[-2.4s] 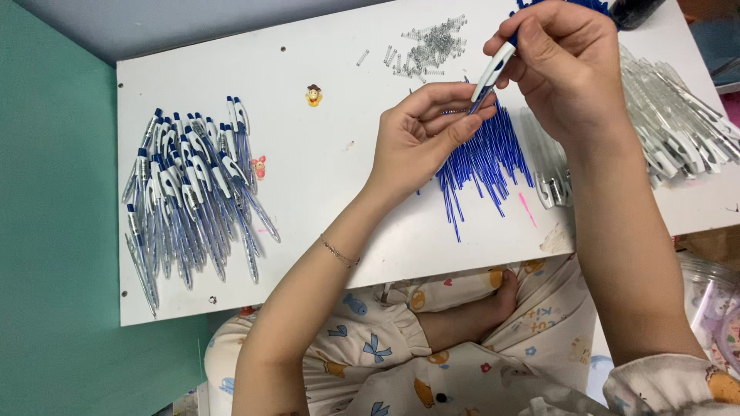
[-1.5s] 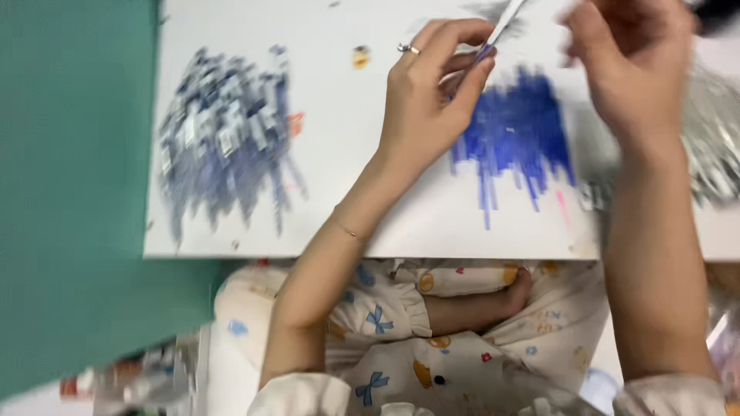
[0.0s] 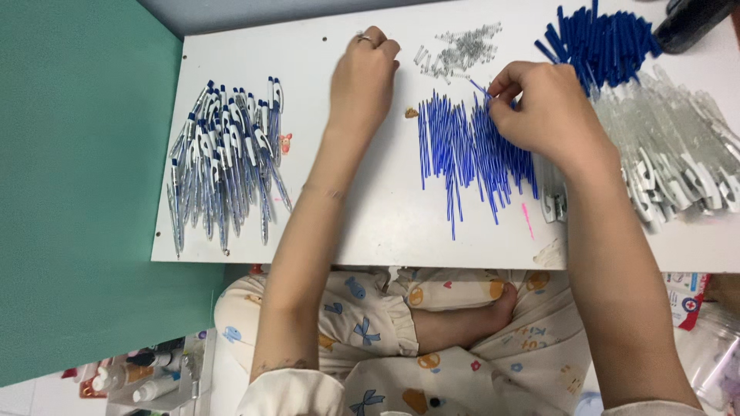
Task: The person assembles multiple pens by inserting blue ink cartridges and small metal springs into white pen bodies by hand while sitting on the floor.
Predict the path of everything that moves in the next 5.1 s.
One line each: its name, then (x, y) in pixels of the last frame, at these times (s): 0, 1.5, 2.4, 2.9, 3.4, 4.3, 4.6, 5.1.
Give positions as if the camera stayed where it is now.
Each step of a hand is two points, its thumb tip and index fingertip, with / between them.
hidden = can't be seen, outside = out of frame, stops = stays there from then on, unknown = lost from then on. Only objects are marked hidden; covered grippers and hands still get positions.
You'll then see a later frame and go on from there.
blue ink cartridge: (490, 95) (449, 69) (464, 96) (469, 103) (487, 133) (427, 37) (411, 17) hidden
small metal spring: hidden (436, 42) (463, 60) (472, 64) (500, 114) hidden hidden hidden
clear pen body with white clip: hidden hidden hidden hidden (549, 55) (474, 58) (436, 46) (458, 74)
left hand: (392, 66)/(387, 59) (446, 60)/(450, 65) (465, 74)/(470, 77) (471, 80)/(476, 83) (495, 118)/(498, 121) (459, 60)/(472, 41) (429, 41)/(440, 26) (459, 59)/(467, 36)
right hand: (501, 104)/(491, 98) (527, 70)/(516, 62) (578, 115)/(573, 123) (538, 112)/(566, 135) (625, 10)/(587, 36) (484, 59)/(472, 66) (568, 52)/(566, 50) (586, 76)/(584, 75)

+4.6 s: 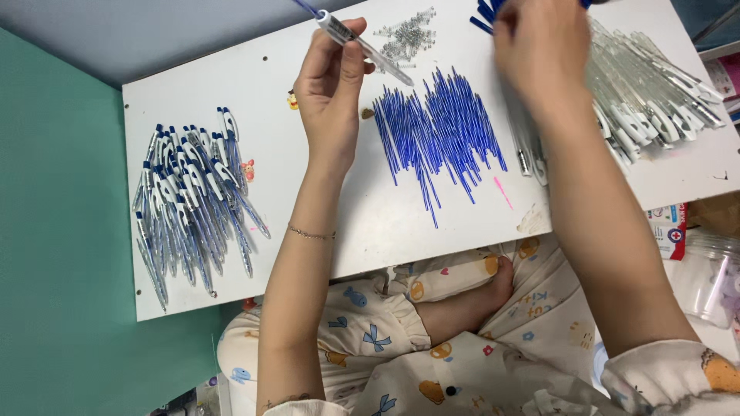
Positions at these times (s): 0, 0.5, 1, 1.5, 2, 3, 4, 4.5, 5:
clear pen body with white clip: (364, 49) (393, 71) (415, 93) (424, 96) (424, 92) (452, 110) (450, 104) (452, 105) (448, 111)
dark blue pen plunger: hidden hidden (477, 19) (484, 31) (460, 19) (454, 46) (455, 49) (455, 53) (449, 62)
left hand: (355, 45)/(364, 28) (389, 57)/(392, 33) (418, 79)/(425, 56) (428, 84)/(432, 63) (426, 83)/(425, 63) (459, 106)/(448, 90) (458, 103)/(451, 82) (459, 102)/(450, 85) (455, 104)/(445, 86)
right hand: (498, 26)/(496, 24) (523, 44)/(520, 44) outside outside/(486, 6) (486, 3)/(477, 8) (448, 44)/(463, 45) (449, 49)/(466, 44) (447, 58)/(467, 50) (447, 65)/(460, 53)

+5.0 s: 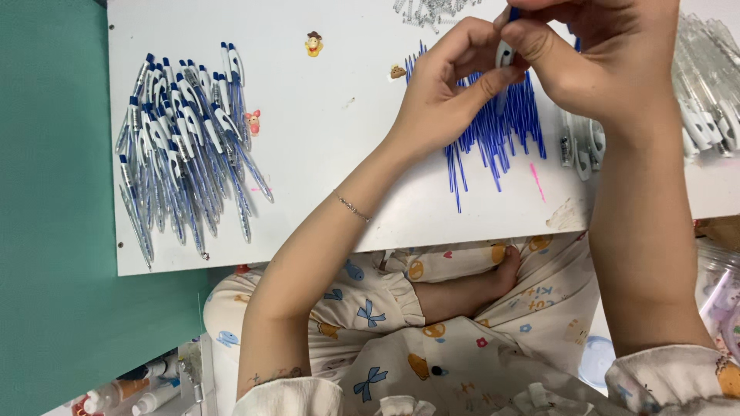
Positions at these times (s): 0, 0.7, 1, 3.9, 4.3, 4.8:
clear pen body with white clip: (502, 79) (514, 88) (514, 80) (515, 70) (516, 70) (516, 82)
dark blue pen plunger: (513, 18) (536, 7) hidden hidden hidden hidden
left hand: (514, 71)/(507, 48) (525, 76)/(521, 59) (528, 71)/(527, 53) (537, 66)/(526, 45) (536, 64)/(523, 43) (535, 67)/(529, 43)
right hand: (510, 22)/(531, 8) (527, 14)/(563, 5) outside unknown

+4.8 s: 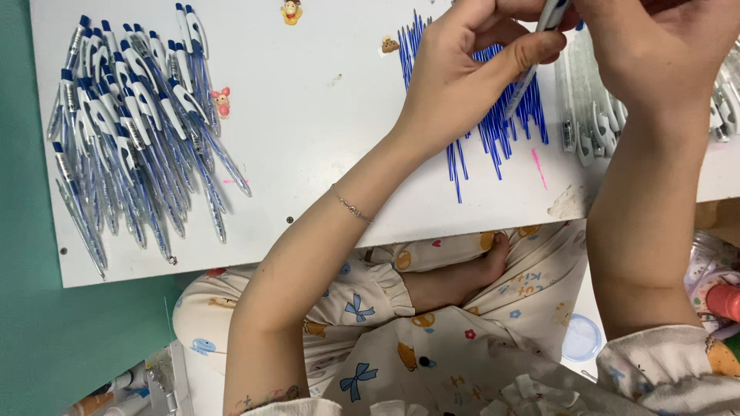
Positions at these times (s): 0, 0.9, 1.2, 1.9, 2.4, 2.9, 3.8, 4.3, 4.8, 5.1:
blue ink cartridge: hidden hidden hidden hidden hidden (544, 23) (536, 31) (530, 32) (523, 7) (523, 3)
left hand: (558, 40)/(551, 12) (139, 114)/(118, 88) (149, 101)/(133, 71) (364, 55)/(376, 36) outside outside (399, 1)/outside outside outside outside

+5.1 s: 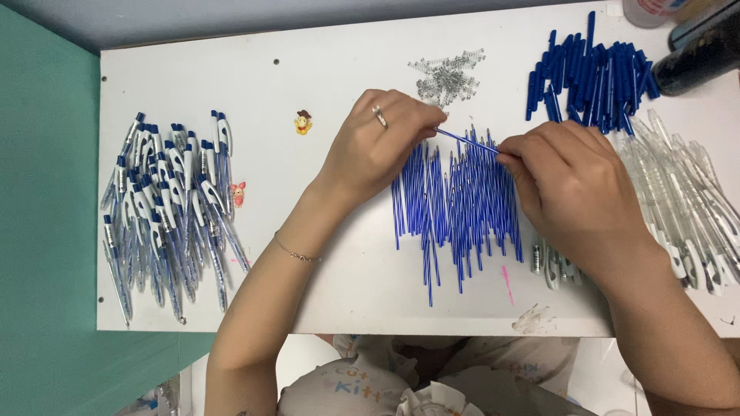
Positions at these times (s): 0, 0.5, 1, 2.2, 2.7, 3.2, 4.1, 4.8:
blue ink cartridge: (494, 150) (639, 59) outside (684, 86) (635, 99) (636, 101) (618, 133) (553, 148)
small metal spring: (437, 129) (526, 102) (677, 56) (585, 137) (573, 92) (573, 101) (534, 180) (515, 157)
clear pen body with white clip: (539, 220) (539, 220) (543, 212) (508, 174) (466, 251) (457, 247) (460, 191) (461, 179)
left hand: (429, 121)/(439, 121) (583, 170)/(582, 150) (546, 225)/(551, 241) (503, 170)/(524, 156) (459, 242)/(463, 261) (454, 244)/(463, 268) (505, 199)/(505, 188) (475, 181)/(497, 151)
right hand: (502, 158)/(506, 152) (636, 74)/(636, 70) outside (714, 79)/(686, 78) (661, 93)/(635, 92) (659, 93)/(639, 99) (641, 134)/(596, 138) (564, 153)/(542, 143)

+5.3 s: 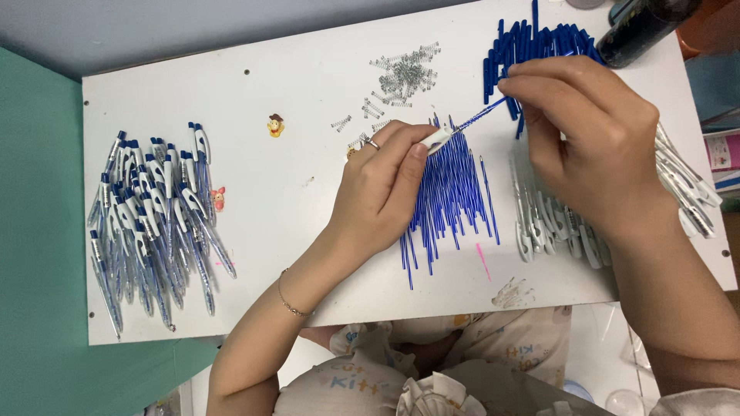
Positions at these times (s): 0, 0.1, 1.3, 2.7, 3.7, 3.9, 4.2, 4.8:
clear pen body with white clip: (414, 158) (418, 159) (405, 150) (439, 64) (417, 127) (416, 130) (418, 138) (422, 145)
dark blue pen plunger: hidden hidden hidden outside (608, 88) (604, 88) (608, 93) (624, 99)
left hand: (420, 147)/(437, 130) (423, 148)/(439, 131) (406, 155)/(413, 123) (437, 49)/(493, 5) (413, 116)/(462, 87) (410, 116)/(460, 91) (409, 123)/(457, 101) (416, 132)/(455, 102)
right hand: (533, 85)/(503, 86) (546, 88)/(507, 85) (502, 57)/(474, 59) unknown

